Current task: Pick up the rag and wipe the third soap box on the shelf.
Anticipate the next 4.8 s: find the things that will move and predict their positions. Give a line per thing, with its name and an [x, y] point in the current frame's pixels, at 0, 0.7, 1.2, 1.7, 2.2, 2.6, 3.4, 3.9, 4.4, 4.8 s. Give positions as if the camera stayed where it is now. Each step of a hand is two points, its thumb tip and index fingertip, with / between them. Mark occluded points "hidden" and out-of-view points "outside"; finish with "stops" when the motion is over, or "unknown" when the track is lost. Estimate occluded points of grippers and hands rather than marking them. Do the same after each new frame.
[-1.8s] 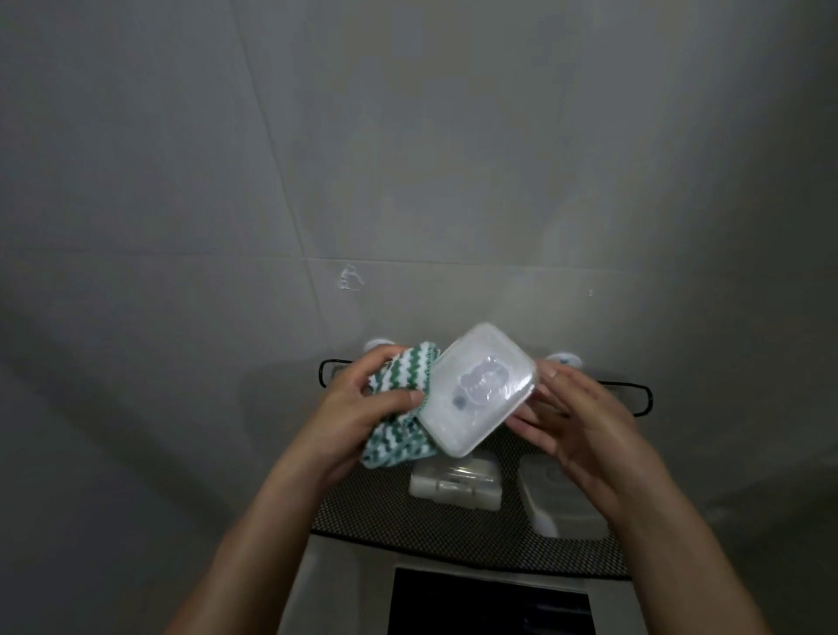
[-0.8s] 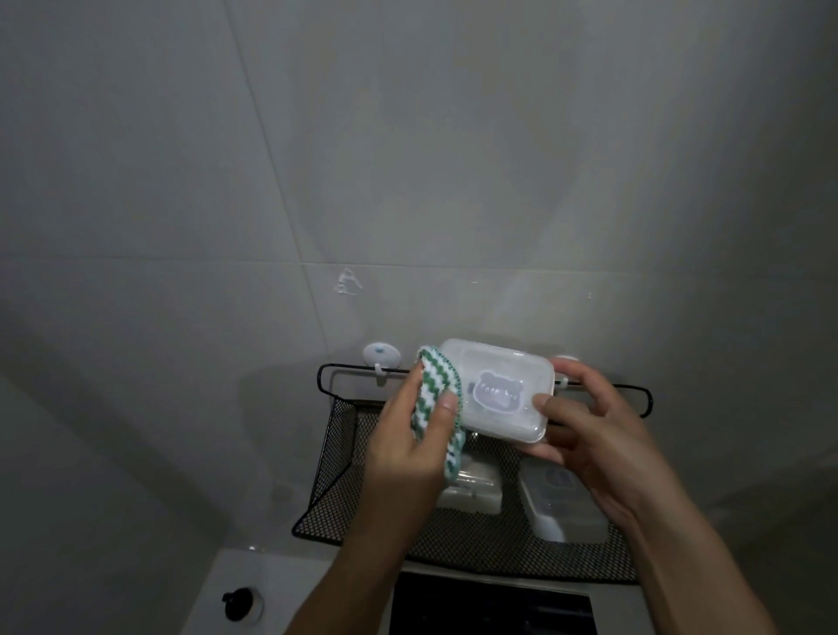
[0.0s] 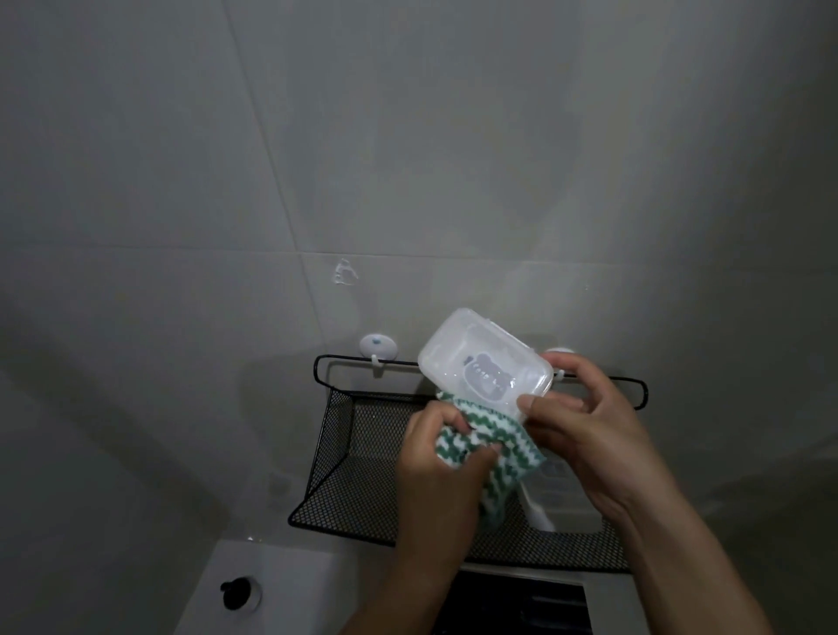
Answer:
green and white striped rag: [491, 445] [469, 472] [468, 495] [468, 495] [468, 495] [472, 482] [498, 364] [510, 341] [495, 382] [499, 340]
white soap box with clear hinged lid: [486, 365] [516, 405] [511, 417] [496, 406] [530, 411] [543, 409] [510, 396] [522, 380] [523, 363] [527, 360]
left hand: [490, 452]/[470, 440] [463, 483]/[460, 447] [478, 453]/[471, 384] [469, 421]/[470, 413] [455, 446]/[455, 415] [453, 490]/[461, 468] [467, 372]/[502, 323] [505, 362]/[505, 308] [484, 361]/[481, 320] [483, 340]/[486, 287]
right hand: [514, 405]/[531, 364] [559, 421]/[559, 383] [556, 417]/[548, 399] [531, 425]/[529, 384] [546, 435]/[549, 408] [559, 434]/[562, 406] [515, 417]/[513, 372] [530, 399]/[537, 356] [530, 389]/[545, 344] [520, 391]/[536, 346]

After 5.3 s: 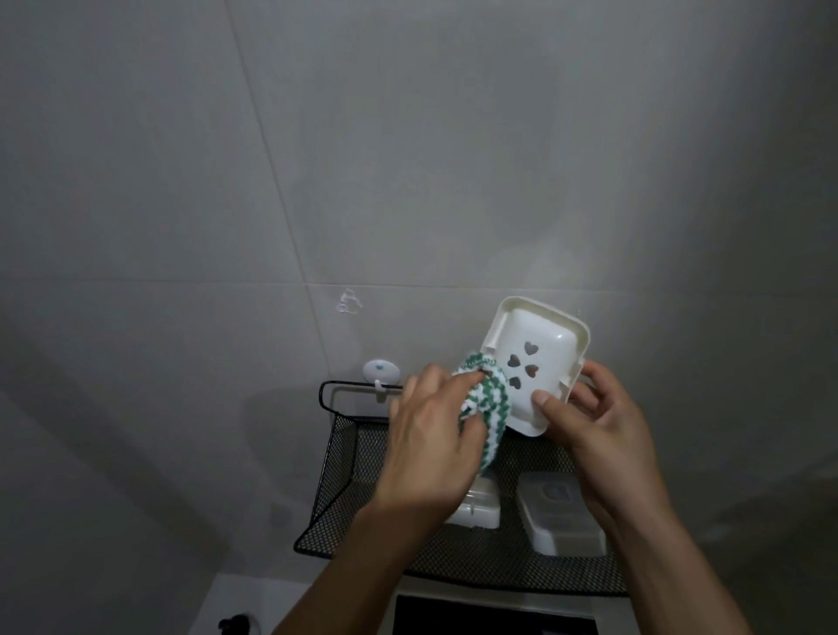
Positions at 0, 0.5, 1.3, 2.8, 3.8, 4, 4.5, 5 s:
green and white striped rag: [486, 401] [467, 396] [470, 360] [490, 368] [476, 482] [483, 499] [464, 504] [464, 504]
white soap box with clear hinged lid: [532, 365] [532, 364] [511, 401] [520, 396] [540, 422] [548, 417] [515, 413] [506, 414]
left hand: [479, 406]/[483, 368] [456, 398]/[474, 369] [452, 382]/[476, 345] [479, 377]/[489, 341] [459, 473]/[465, 449] [459, 490]/[463, 477] [459, 379]/[474, 386] [461, 392]/[464, 372]
right hand: [534, 398]/[551, 359] [525, 399]/[536, 355] [537, 429]/[534, 363] [543, 415]/[547, 360] [569, 457]/[568, 396] [578, 454]/[579, 396] [555, 458]/[542, 394] [549, 445]/[527, 414]

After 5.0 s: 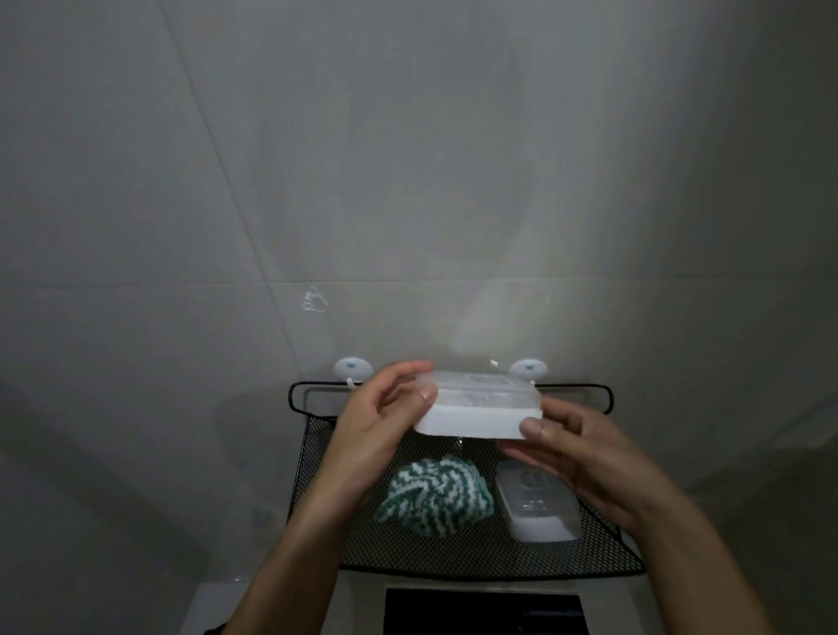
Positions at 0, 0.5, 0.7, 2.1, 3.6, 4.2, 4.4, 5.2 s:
green and white striped rag: [437, 495] [437, 495] [437, 495] [419, 379] [516, 411] [484, 428] [502, 431] [497, 387]
white soap box with clear hinged lid: [478, 406] [459, 402] [464, 395] [484, 384] [479, 357] [479, 371] [472, 365] [480, 384]
left hand: [431, 386]/[435, 365] [371, 338]/[419, 359] [413, 378]/[414, 366] [413, 384]/[405, 362] [538, 428]/[521, 386] [478, 438]/[497, 415] [498, 441]/[518, 423] [496, 411]/[501, 368]
right hand: [521, 434]/[500, 404] [515, 470]/[502, 381] [518, 468]/[506, 377] [530, 422]/[514, 383] [531, 393]/[506, 371] [525, 401]/[502, 380] [513, 405]/[495, 374] [512, 408]/[490, 379]

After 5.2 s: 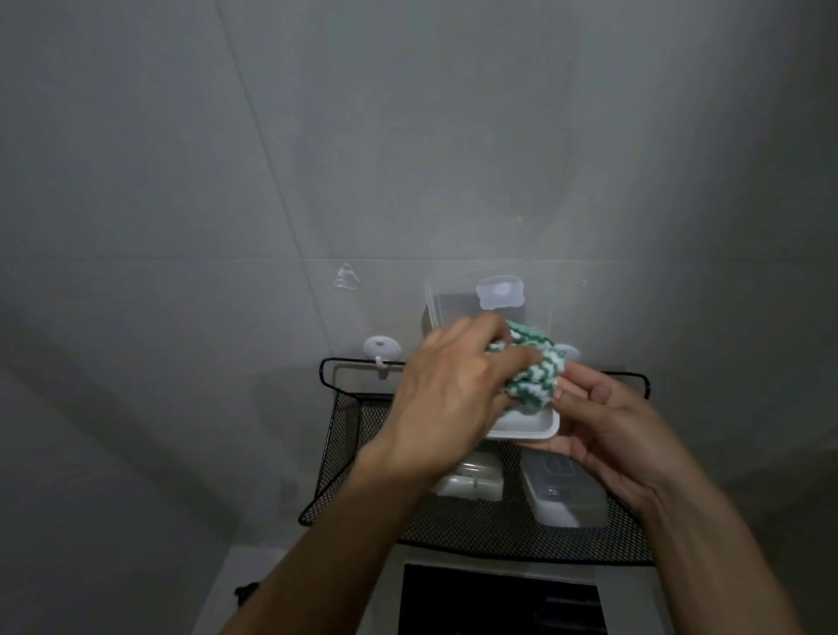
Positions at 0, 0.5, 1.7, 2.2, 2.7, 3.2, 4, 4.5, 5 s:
green and white striped rag: [530, 368] [464, 380] [450, 472] [450, 472] [450, 472] [460, 469] [491, 363] [515, 374] [496, 366]
white soap box with clear hinged lid: [511, 367] [543, 351] [518, 416] [504, 389] [517, 352] [550, 361] [535, 358] [530, 350] [524, 351]
left hand: [526, 393]/[533, 350] [469, 363]/[464, 348] [428, 360]/[426, 336] [416, 356]/[422, 378] [451, 393]/[468, 392] [453, 482]/[460, 429] [485, 362]/[473, 343] [521, 381]/[510, 368] [489, 393]/[498, 376]
right hand: [544, 391]/[521, 362] [590, 392]/[570, 356] [564, 399]/[556, 383] [595, 359]/[560, 366] [551, 401]/[523, 387] [582, 402]/[554, 389] [567, 397]/[543, 377] [560, 394]/[534, 374] [553, 394]/[528, 373]

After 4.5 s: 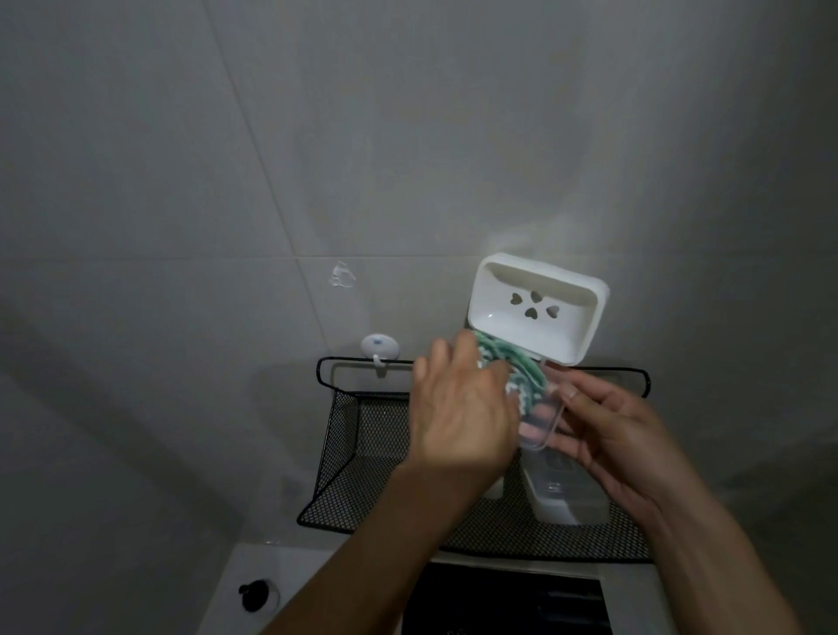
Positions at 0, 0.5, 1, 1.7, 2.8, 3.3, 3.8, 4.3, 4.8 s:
green and white striped rag: [513, 372] [493, 364] [547, 408] [509, 396] [556, 389] [498, 388] [472, 479] [457, 492] [457, 492]
white soap box with clear hinged lid: [529, 347] [523, 347] [536, 348] [545, 350] [572, 348] [562, 362] [569, 361] [558, 369] [486, 405]
left hand: [519, 378]/[508, 366] [487, 390]/[496, 373] [520, 418]/[567, 402] [497, 404]/[502, 398] [551, 402]/[558, 377] [483, 388]/[506, 378] [455, 474]/[467, 447] [489, 419]/[463, 386] [413, 370]/[421, 366]
right hand: [559, 391]/[533, 371] [552, 391]/[527, 370] [566, 386]/[536, 372] [577, 387]/[549, 373] [595, 392]/[566, 375] [601, 402]/[573, 386] [611, 402]/[581, 385] [573, 418]/[577, 362] [575, 421]/[557, 385]

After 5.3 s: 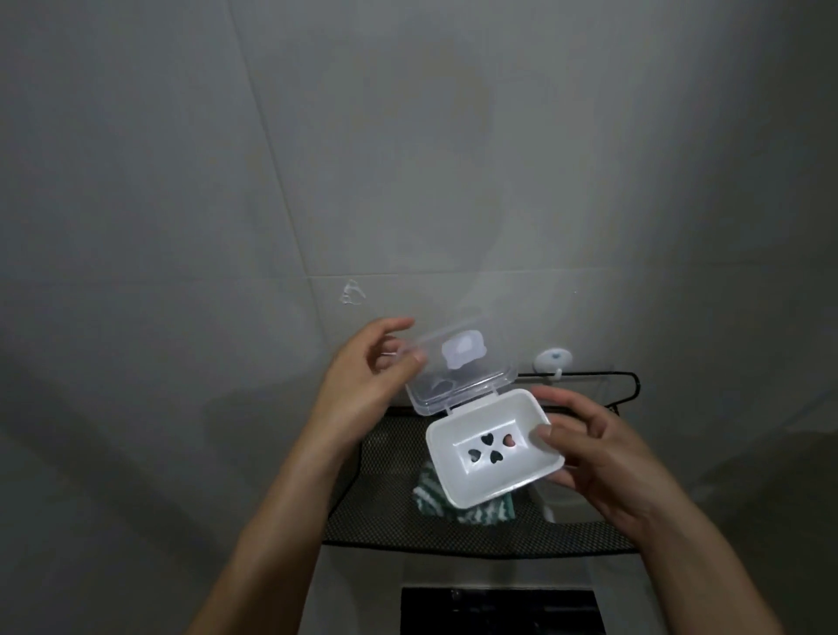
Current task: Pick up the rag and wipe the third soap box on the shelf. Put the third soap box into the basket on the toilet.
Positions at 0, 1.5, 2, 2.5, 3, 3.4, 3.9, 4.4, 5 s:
white soap box with clear hinged lid: [482, 414] outside hidden hidden hidden hidden hidden hidden hidden
left hand: [421, 356]/[415, 326] outside unknown
right hand: [536, 439]/[523, 395] [315, 626]/[239, 566] unknown

